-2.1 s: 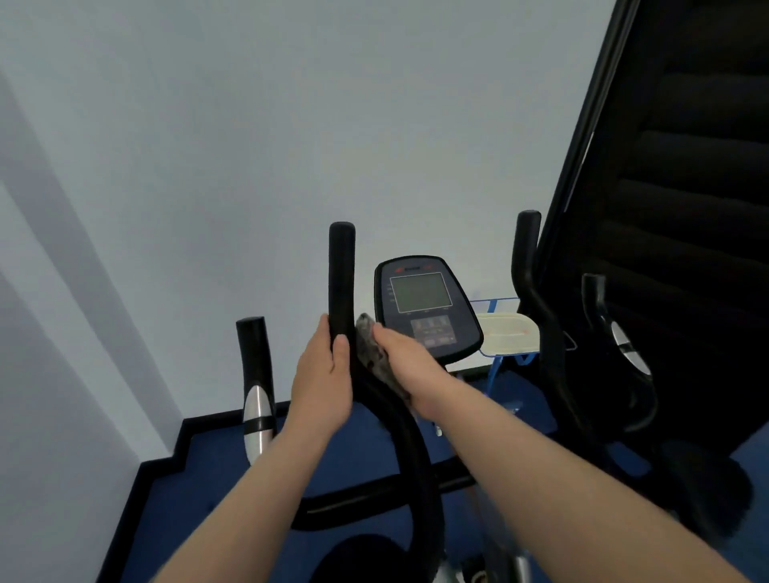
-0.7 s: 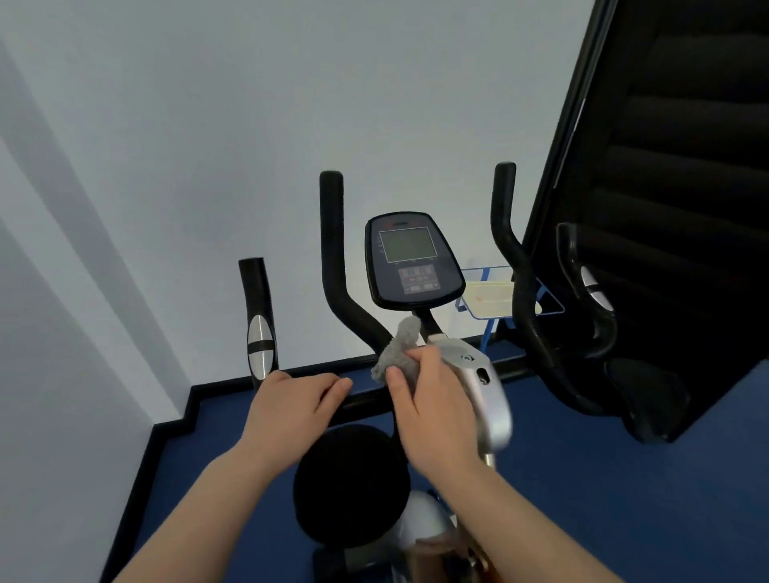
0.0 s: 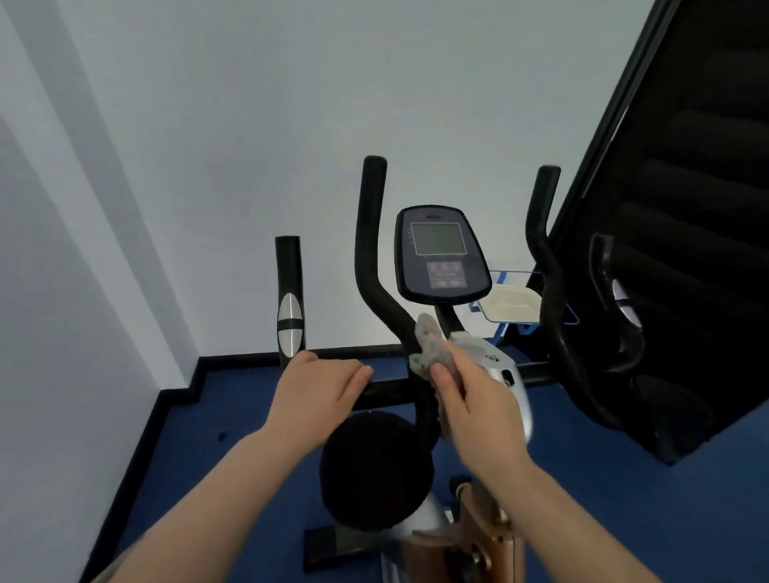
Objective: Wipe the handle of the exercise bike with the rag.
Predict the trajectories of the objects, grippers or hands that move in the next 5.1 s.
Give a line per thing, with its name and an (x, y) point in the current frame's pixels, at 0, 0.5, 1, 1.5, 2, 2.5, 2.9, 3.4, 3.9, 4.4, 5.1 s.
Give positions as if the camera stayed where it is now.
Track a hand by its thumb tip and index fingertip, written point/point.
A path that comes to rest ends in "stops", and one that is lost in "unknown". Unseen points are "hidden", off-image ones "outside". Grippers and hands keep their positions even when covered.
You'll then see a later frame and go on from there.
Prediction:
gray rag: (433, 350) (319, 386) (319, 372) (305, 337) (291, 309) (282, 295) (288, 285) (286, 309) (297, 336) (317, 380) (430, 278)
left hand: (367, 361)/(362, 382) (302, 325)/(325, 317) (296, 315)/(322, 315) (300, 288)/(325, 287) (311, 258)/(310, 262) (311, 238)/(303, 254) (310, 237)/(308, 251) (312, 241)/(307, 250) (308, 235)/(309, 246) (292, 264)/(300, 224) (296, 308)/(285, 265)
right hand: (435, 361)/(423, 328) (309, 387)/(304, 357) (311, 381)/(338, 344) (293, 355)/(307, 330) (288, 303)/(305, 290) (289, 260)/(298, 279) (288, 270)/(300, 287) (264, 311)/(307, 300) (280, 341)/(313, 333) (309, 381)/(326, 395) (464, 233)/(444, 238)

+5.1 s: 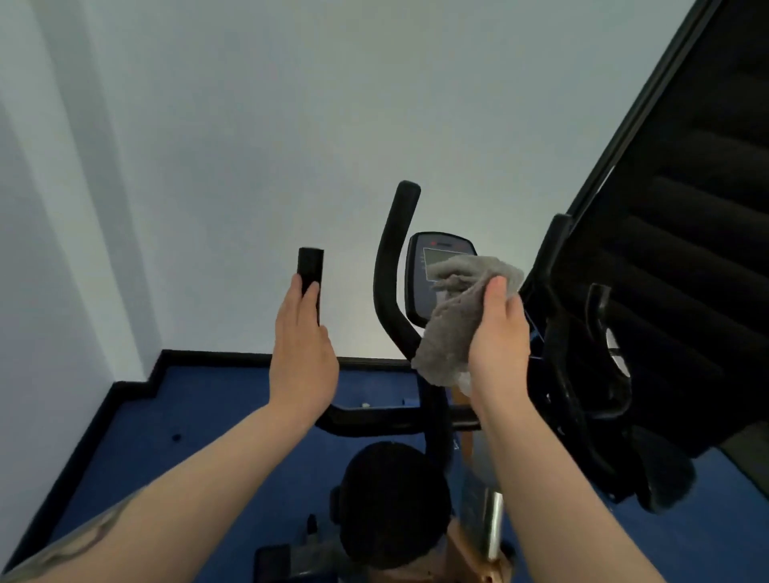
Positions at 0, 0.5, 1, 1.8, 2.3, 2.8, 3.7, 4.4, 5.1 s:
gray rag: (459, 313) (385, 302) (418, 250) (394, 214) (397, 246) (393, 231) (388, 287) (392, 322) (391, 313)
left hand: (313, 323)/(307, 277) (315, 323)/(310, 279) (340, 222)/(344, 231) (327, 220)/(335, 255) (328, 224)/(338, 257) (328, 221)/(339, 253) (326, 284)/(294, 238) (318, 318)/(294, 277) (321, 317)/(296, 276)
right hand: (500, 274)/(477, 275) (388, 290)/(396, 301) (447, 224)/(430, 227) (411, 172)/(399, 182) (417, 214)/(413, 212) (385, 223)/(403, 211) (377, 287)/(401, 280) (374, 359)/(393, 296) (376, 311)/(400, 296)

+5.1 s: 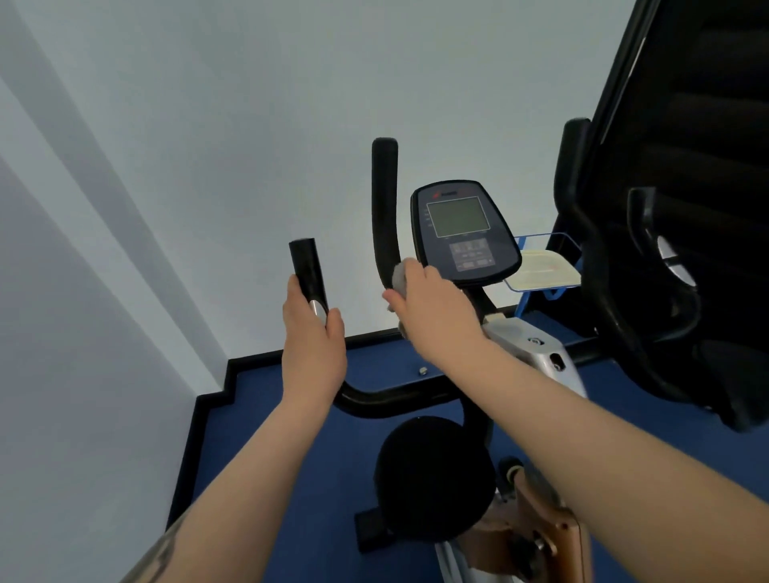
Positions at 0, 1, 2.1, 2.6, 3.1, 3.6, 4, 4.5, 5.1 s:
gray rag: (400, 284) (454, 324) (461, 420) (474, 437) (432, 441) (414, 444) (418, 473) (439, 422) (462, 417)
left hand: (330, 306)/(296, 271) (332, 319)/(301, 285) (388, 411)/(423, 412) (392, 413)/(426, 413) (390, 420)/(425, 415) (387, 417)/(423, 427) (384, 416)/(423, 414) (387, 416)/(423, 409) (407, 411)/(431, 419)
right hand: (383, 286)/(407, 263) (450, 341)/(443, 301) (467, 431)/(468, 400) (476, 452)/(482, 423) (417, 452)/(430, 424) (406, 446)/(407, 431) (403, 484)/(398, 459) (454, 429)/(437, 415) (475, 422)/(457, 414)

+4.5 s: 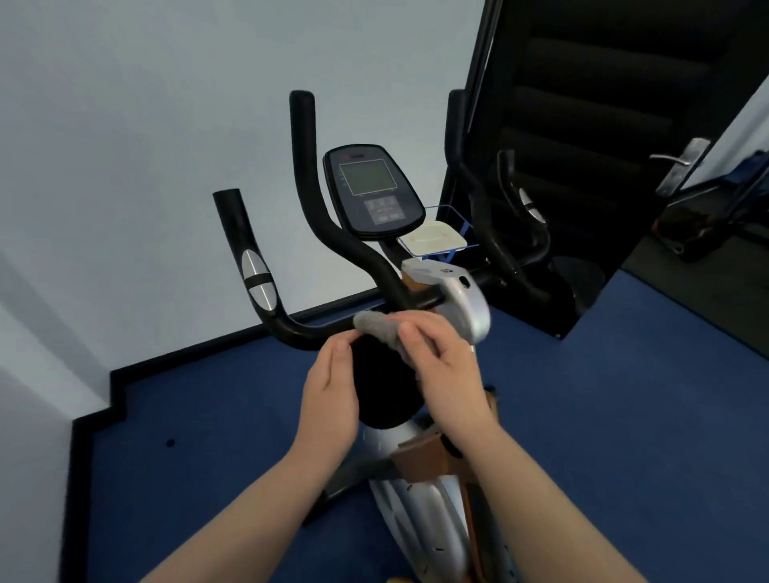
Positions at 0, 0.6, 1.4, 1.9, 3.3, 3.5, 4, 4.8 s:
gray rag: (387, 331) (404, 325) (415, 274) (424, 289) (416, 284) (405, 271) (416, 281) (393, 321)
left hand: (340, 338)/(370, 328) (357, 331)/(378, 334) (358, 323)/(382, 331) (358, 321)/(384, 330) (357, 321)/(384, 331) (358, 322)/(385, 329) (358, 322)/(384, 330) (341, 329)/(368, 331)
right hand: (400, 332)/(384, 326) (415, 324)/(399, 325) (409, 275)/(404, 276) (423, 292)/(412, 302) (411, 290)/(411, 301) (397, 278)/(396, 290) (410, 278)/(428, 306) (402, 312)/(403, 335)

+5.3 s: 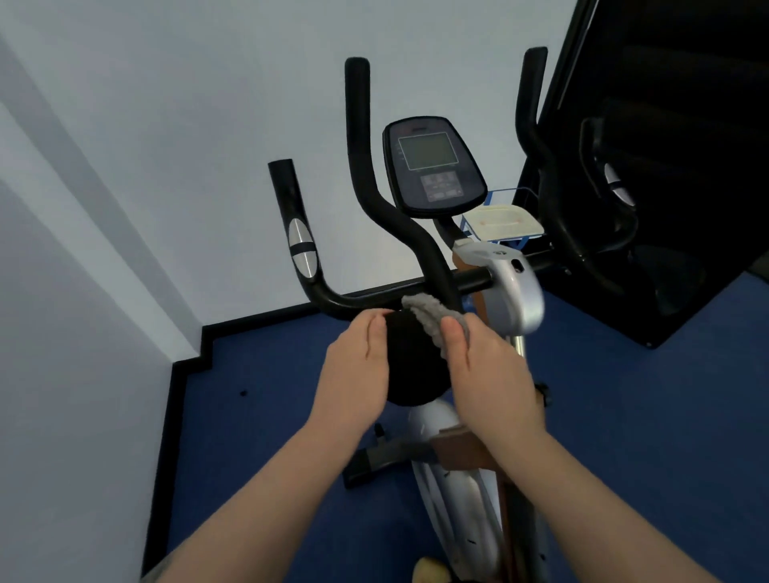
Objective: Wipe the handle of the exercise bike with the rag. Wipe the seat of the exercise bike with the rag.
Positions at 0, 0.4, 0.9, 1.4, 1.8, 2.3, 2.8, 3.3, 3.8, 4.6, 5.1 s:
gray rag: (433, 317) (443, 350) outside outside outside outside outside hidden hidden hidden hidden
left hand: (376, 312)/(399, 312) (353, 396)/(364, 352) (217, 572)/(247, 516) outside outside outside outside unknown
right hand: (450, 319)/(450, 344) (456, 373)/(451, 404) (263, 565)/(244, 564) outside outside outside outside unknown

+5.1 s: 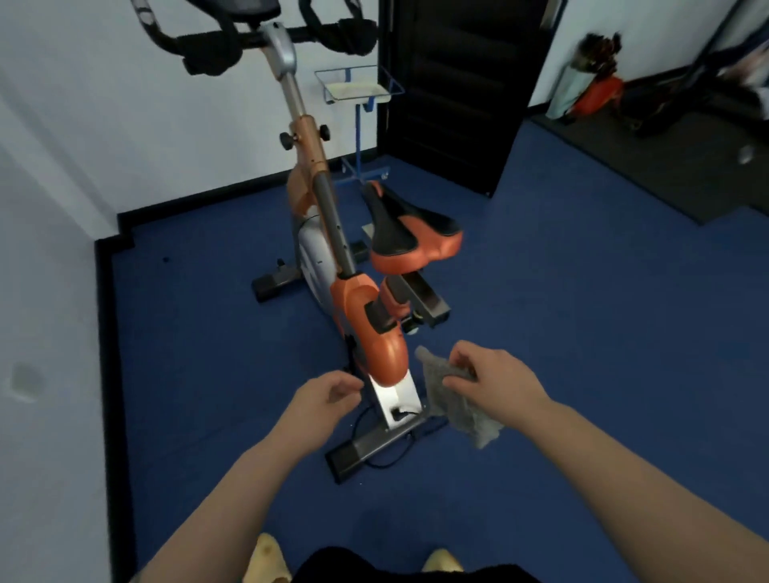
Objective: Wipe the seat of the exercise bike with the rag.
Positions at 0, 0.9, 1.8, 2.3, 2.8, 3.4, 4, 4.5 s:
gray rag: (454, 398) (582, 282) (589, 190) (496, 160) (459, 134) (419, 82) outside (349, 46)
left hand: (359, 392)/(365, 385) (533, 283)/(533, 285) (555, 215)/(555, 214) (466, 188)/(462, 189) (445, 168)/(441, 172) (411, 113)/(408, 113) (334, 15)/(338, 6) (338, 30)/(336, 18)
right hand: (444, 377)/(457, 369) (580, 269)/(589, 265) (582, 184)/(587, 178) (492, 160)/(497, 155) (455, 131)/(457, 127) (415, 79)/(418, 75) outside (342, 21)/(335, 22)

